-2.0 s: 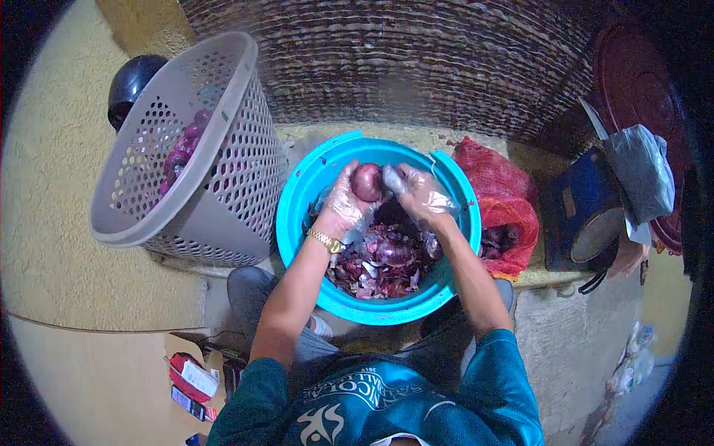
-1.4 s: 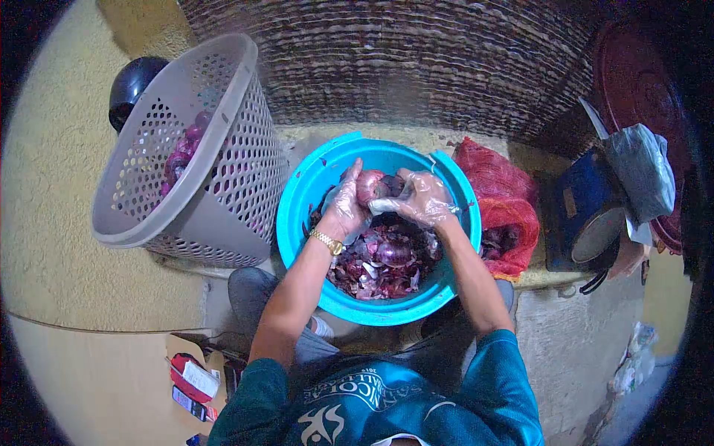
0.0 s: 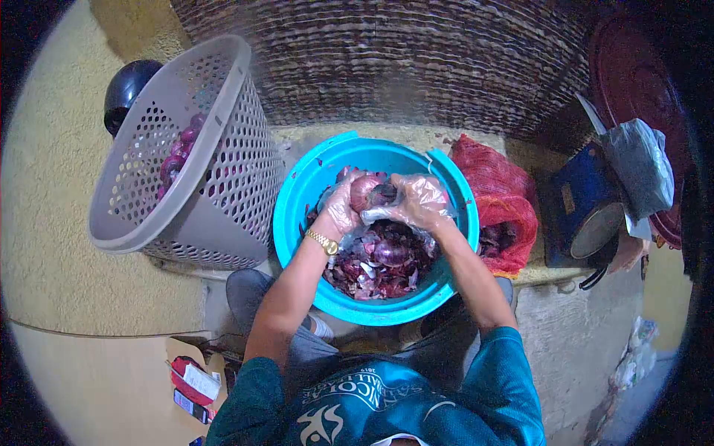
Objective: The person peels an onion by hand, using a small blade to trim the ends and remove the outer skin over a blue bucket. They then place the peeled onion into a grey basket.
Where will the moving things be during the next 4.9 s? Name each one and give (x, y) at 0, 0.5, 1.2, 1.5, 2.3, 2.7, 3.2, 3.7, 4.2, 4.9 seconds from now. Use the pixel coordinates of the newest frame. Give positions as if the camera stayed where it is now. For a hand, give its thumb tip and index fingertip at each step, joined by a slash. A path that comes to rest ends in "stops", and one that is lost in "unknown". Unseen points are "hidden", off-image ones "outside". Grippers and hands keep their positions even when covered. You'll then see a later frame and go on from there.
red onion: (366, 193) (365, 192) (362, 189) (362, 191) (363, 188) (350, 184) (358, 186) (364, 189) (354, 181) (353, 185)
left hand: (357, 167)/(374, 172) (358, 168)/(366, 172) (351, 165)/(366, 171) (350, 165)/(369, 169) (350, 165)/(373, 163) (336, 166)/(353, 166) (343, 165)/(364, 164) (349, 165)/(373, 164) (336, 166)/(351, 162) (336, 168)/(351, 168)
right hand: (376, 216)/(396, 186) (370, 208)/(396, 197) (369, 213)/(391, 188) (373, 215)/(395, 190) (368, 208)/(385, 182) (359, 204)/(383, 194) (367, 208)/(384, 189) (374, 202)/(391, 188) (362, 193)/(374, 197) (363, 194)/(379, 200)

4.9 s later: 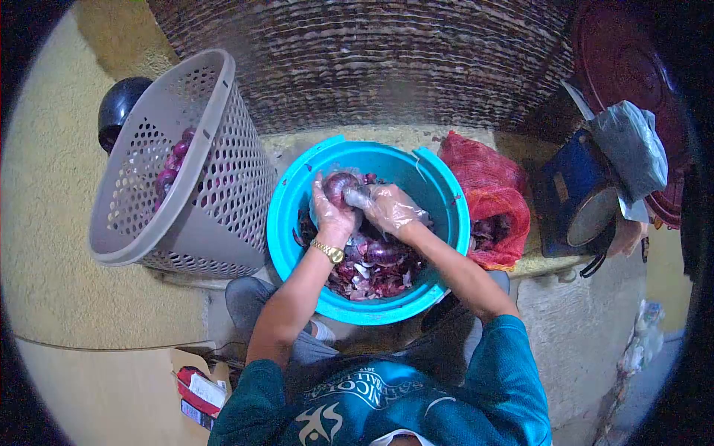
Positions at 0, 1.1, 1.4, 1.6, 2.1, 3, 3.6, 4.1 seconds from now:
red onion: (341, 188) (346, 190) (350, 194) (346, 193) (357, 195) (351, 195) stops
left hand: (324, 173)/(339, 171) (334, 170)/(347, 170) (343, 172)/(355, 173) (335, 172)/(348, 171) (342, 170)/(362, 170) (344, 173)/(357, 172) (331, 173)/(342, 170) (335, 171)/(352, 173)
right hand: (350, 196)/(368, 202) (353, 190)/(368, 199) (358, 208)/(381, 192) (353, 204)/(375, 193) (364, 196)/(383, 193) (365, 208)/(386, 187) (351, 192)/(368, 194) (358, 207)/(380, 190)

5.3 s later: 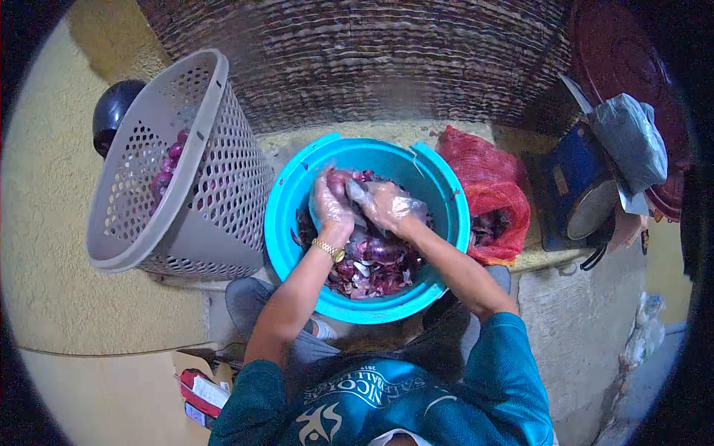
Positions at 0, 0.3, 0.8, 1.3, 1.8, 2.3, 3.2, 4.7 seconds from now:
red onion: (339, 185) (343, 185) (342, 182) (339, 184) (334, 184) (337, 185) (337, 165) (357, 195)
small knife: (365, 187) (364, 187) hidden hidden hidden hidden (381, 158) (376, 186)
left hand: (318, 174)/(331, 170) (329, 171)/(344, 168) (323, 166)/(333, 161) (316, 169)/(335, 173) (307, 165)/(329, 166) (314, 165)/(339, 165) (318, 157)/(333, 154) (342, 162)/(360, 174)
right hand: (348, 186)/(359, 190) (347, 198)/(359, 188) (353, 178)/(361, 200) (346, 191)/(361, 198) (368, 160)/(372, 190) (370, 169)/(387, 185) (386, 151)/(384, 154) (369, 210)/(382, 180)

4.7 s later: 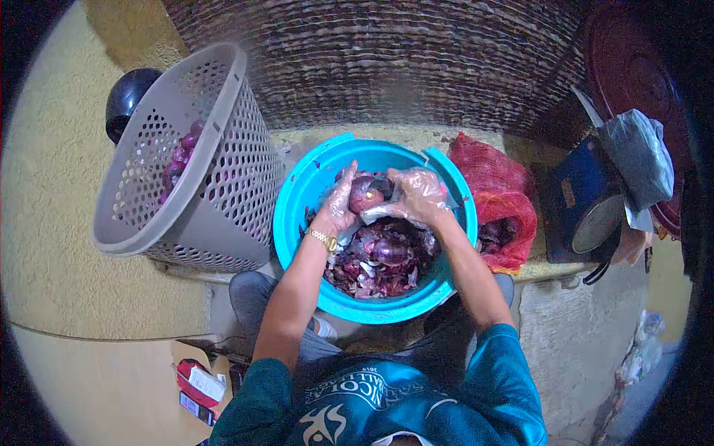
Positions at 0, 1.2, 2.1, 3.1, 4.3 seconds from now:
left hand: (355, 162)/(372, 175) (350, 162)/(363, 172) (340, 161)/(358, 171) (361, 171)/(366, 174) (337, 173)/(352, 170)
right hand: (379, 211)/(393, 182) (370, 194)/(385, 191) (379, 187)/(400, 183) (372, 206)/(390, 184) (359, 203)/(377, 193)

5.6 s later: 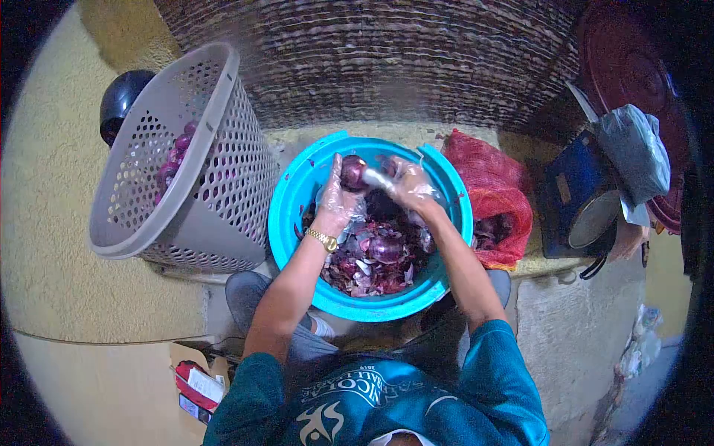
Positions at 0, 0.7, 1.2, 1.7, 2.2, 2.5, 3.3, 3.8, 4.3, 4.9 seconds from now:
red onion: (354, 173) (371, 180) (365, 182) stops
small knife: (383, 166) (386, 170) (388, 173) (385, 175) (380, 180) (379, 181) (379, 181) (375, 180) (380, 183) hidden
left hand: (335, 156)/(355, 160) (357, 162)/(371, 161) (340, 157)/(368, 167) (340, 157)/(369, 164) (354, 163)/(368, 168) (355, 166)/(369, 170) (352, 164)/(366, 170) (344, 165)/(360, 167) (346, 162)/(362, 170) (343, 159)/(364, 164)
right hand: (367, 176)/(387, 167) (381, 154)/(384, 158) (368, 193)/(388, 167) (371, 194)/(390, 174) (366, 198)/(391, 182) (368, 199)/(391, 182) (367, 197)/(388, 181) (359, 189)/(378, 186) (360, 194)/(381, 185) (364, 178)/(374, 183)

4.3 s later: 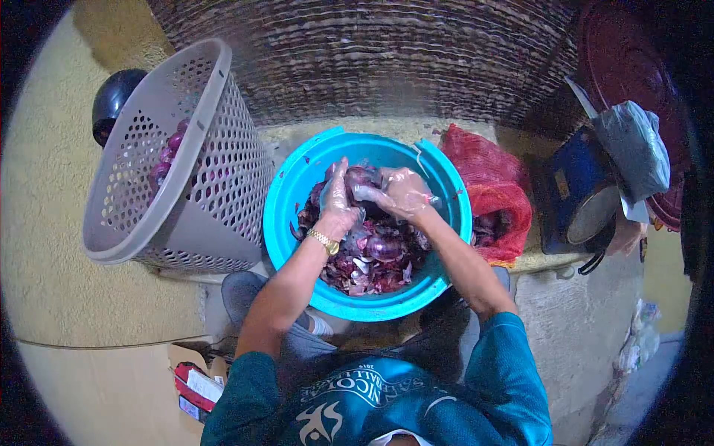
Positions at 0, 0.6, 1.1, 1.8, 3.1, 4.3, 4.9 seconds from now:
red onion: (360, 183) (359, 180) (357, 168) (361, 165) (361, 165) (343, 192) (353, 178)
small knife: (377, 180) hidden hidden hidden hidden (399, 156) (396, 184)
left hand: (342, 159)/(358, 166) (339, 156)/(361, 161) (363, 165)/(351, 148) (383, 177)/(351, 143) (382, 176)/(353, 146) (364, 207)/(341, 173) (374, 195)/(349, 157)
right hand: (357, 191)/(378, 182) (360, 175)/(370, 180) (373, 155)/(374, 189) (381, 149)/(363, 178) (379, 148)/(369, 160) (396, 169)/(403, 147) (404, 212)/(408, 188)

